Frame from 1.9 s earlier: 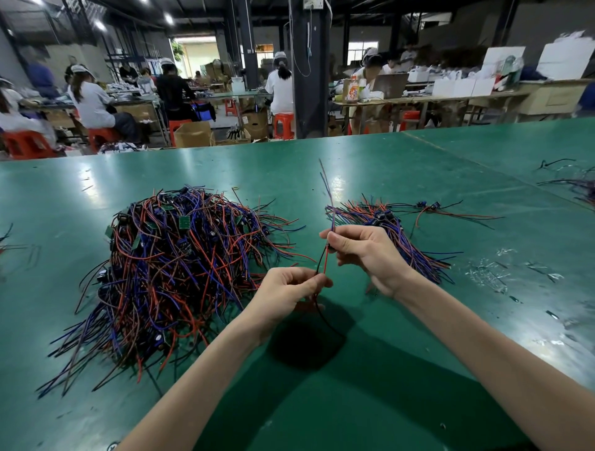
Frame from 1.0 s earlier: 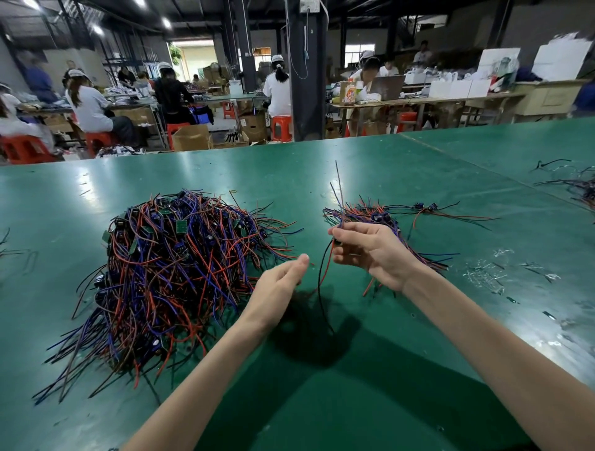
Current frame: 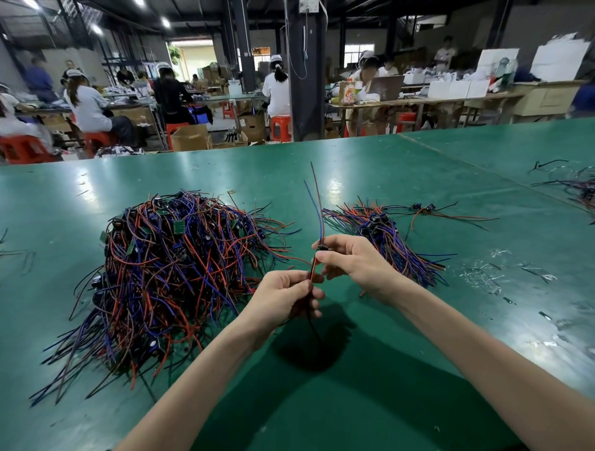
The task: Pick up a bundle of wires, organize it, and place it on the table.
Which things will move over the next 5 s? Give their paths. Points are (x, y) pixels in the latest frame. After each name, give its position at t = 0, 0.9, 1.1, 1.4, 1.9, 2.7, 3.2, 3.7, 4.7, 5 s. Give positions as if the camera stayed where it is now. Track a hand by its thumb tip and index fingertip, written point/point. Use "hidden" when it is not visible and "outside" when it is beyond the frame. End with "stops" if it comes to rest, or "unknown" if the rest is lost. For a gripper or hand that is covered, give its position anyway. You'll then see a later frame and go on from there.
small circuit board with red, black and blue wires: (320, 249) (348, 232) (350, 231) stops
left hand: (312, 281)/(326, 281) (306, 290)/(317, 295) (301, 292)/(316, 295) (305, 295)/(313, 306) (311, 304)/(310, 313) (316, 308)/(315, 311) (322, 307)/(323, 311) (326, 311)/(319, 314) (333, 311)/(322, 314) (331, 312)/(335, 321)
right hand: (318, 256)/(313, 249) (336, 241)/(341, 227) stops

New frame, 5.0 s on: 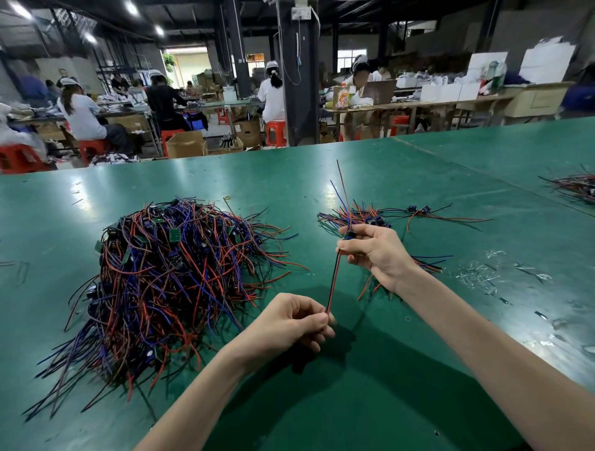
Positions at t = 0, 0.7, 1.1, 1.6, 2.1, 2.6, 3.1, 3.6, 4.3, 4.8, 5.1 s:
small circuit board with red, black and blue wires: (349, 235) (352, 231) (358, 213) (376, 214) (377, 218) hidden hidden hidden hidden hidden hidden
small circuit board with red, black and blue wires: hidden hidden hidden hidden hidden hidden hidden (179, 159) (291, 284) (293, 274) (299, 267)
left hand: (328, 317)/(332, 326) (326, 309)/(325, 317) (329, 317)/(333, 321) (325, 313)/(331, 315) (327, 309)/(334, 314) (288, 268)/(298, 263) (175, 228)/(176, 229) (181, 133)/(176, 123) (295, 272)/(301, 271) (299, 280)/(297, 269) (298, 271)/(303, 267)
right hand: (337, 247)/(339, 232) (341, 240)/(340, 228) (350, 220)/(344, 212) (374, 216)/(379, 212) (370, 212)/(379, 205) (383, 193)/(383, 200) (313, 262)/(313, 264) (311, 260)/(307, 264) (294, 264)/(299, 265) (295, 250)/(300, 258) (300, 252)/(304, 260)

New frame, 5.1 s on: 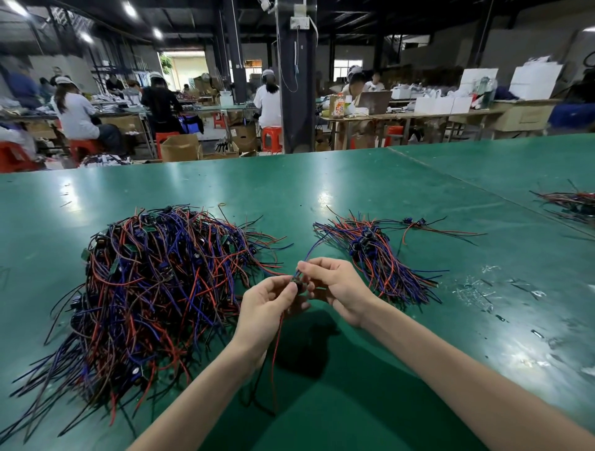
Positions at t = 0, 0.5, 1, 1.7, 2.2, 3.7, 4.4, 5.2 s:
small circuit board with red, black and blue wires: (296, 281) (297, 294) (298, 304) (301, 312) (299, 310) (287, 307) (298, 312) (303, 312)
left hand: (294, 285)/(299, 281) (296, 292)/(307, 289) (302, 288)/(309, 301) (314, 307)/(317, 313) (311, 306)/(312, 313) (300, 297)/(302, 310) (311, 304)/(311, 316) (317, 306)/(316, 318)
right hand: (296, 265)/(301, 273) (296, 274)/(297, 281) (325, 244)/(327, 249) (334, 235)/(338, 242) (337, 239)/(331, 244) (332, 246)/(332, 247) (338, 241)/(341, 245) (340, 236)/(341, 239)

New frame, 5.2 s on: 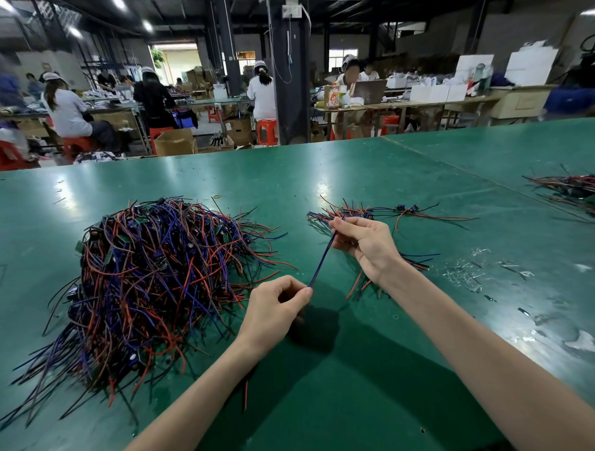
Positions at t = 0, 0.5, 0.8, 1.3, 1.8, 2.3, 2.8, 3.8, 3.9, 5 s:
small circuit board with red, black and blue wires: (296, 297) (296, 293) (302, 296) (302, 297) (301, 296) (288, 287) (294, 271) (312, 243) (314, 245) (341, 224)
left hand: (309, 290)/(309, 301) (309, 285)/(312, 294) (316, 291)/(315, 299) (315, 293)/(315, 301) (313, 290)/(314, 298) (296, 277)/(302, 282) (288, 268)/(298, 271) (303, 287)/(314, 294) (303, 287)/(315, 295) (321, 306)/(314, 311)
right hand: (332, 222)/(332, 225) (335, 218)/(332, 224) (332, 219)/(344, 228) (335, 219)/(331, 224) (336, 218)/(330, 221) (308, 234)/(297, 251) (292, 262)/(289, 262) (305, 253)/(300, 242) (306, 259)/(302, 239) (333, 234)/(333, 217)

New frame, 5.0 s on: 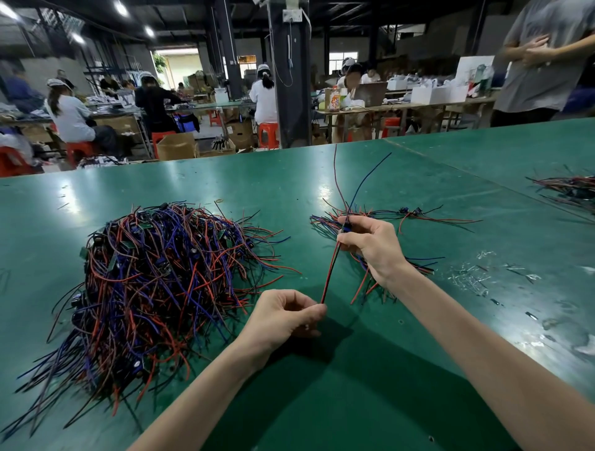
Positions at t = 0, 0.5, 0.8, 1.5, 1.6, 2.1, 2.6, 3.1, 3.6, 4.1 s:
small circuit board with red, black and blue wires: (345, 228) (344, 229) (341, 230) (340, 231) (341, 228) (374, 209) hidden hidden hidden hidden
left hand: (325, 311)/(318, 317) (325, 314)/(320, 315) (328, 316)/(318, 317) (328, 315)/(319, 319) (330, 314)/(324, 319) (324, 299)/(328, 304) (320, 298)/(330, 306) (317, 293)/(328, 295) (160, 196)/(147, 185) (133, 204)/(128, 208)
right hand: (337, 238)/(336, 221) (336, 240)/(334, 224) (333, 242)/(332, 224) (333, 242)/(332, 223) (333, 240)/(337, 218) (378, 217)/(373, 209) (363, 225)/(358, 208) (329, 225)/(332, 188) (292, 284)/(288, 260) (292, 283)/(286, 264)

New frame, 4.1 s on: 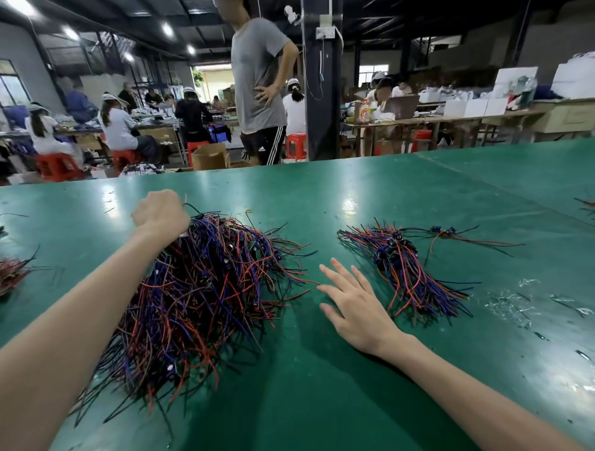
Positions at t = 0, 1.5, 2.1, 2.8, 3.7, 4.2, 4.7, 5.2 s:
small circuit board with red, black and blue wires: (178, 221) (330, 294) (333, 304) (325, 312) (322, 317) (320, 311) (320, 310) (343, 340)
left hand: (174, 215)/(169, 218) (332, 299)/(330, 290) (336, 311)/(347, 301) (338, 297)/(340, 310) (333, 307)/(339, 320) (332, 303)/(339, 315) (332, 302)/(339, 314) (354, 336)/(355, 350)
right hand: (319, 299)/(313, 280) (329, 282)/(327, 287) (352, 259)/(357, 265) (370, 249)/(382, 251) (376, 244)/(375, 253) (378, 245)/(387, 254) (384, 241)/(391, 252) (369, 264)/(380, 271)

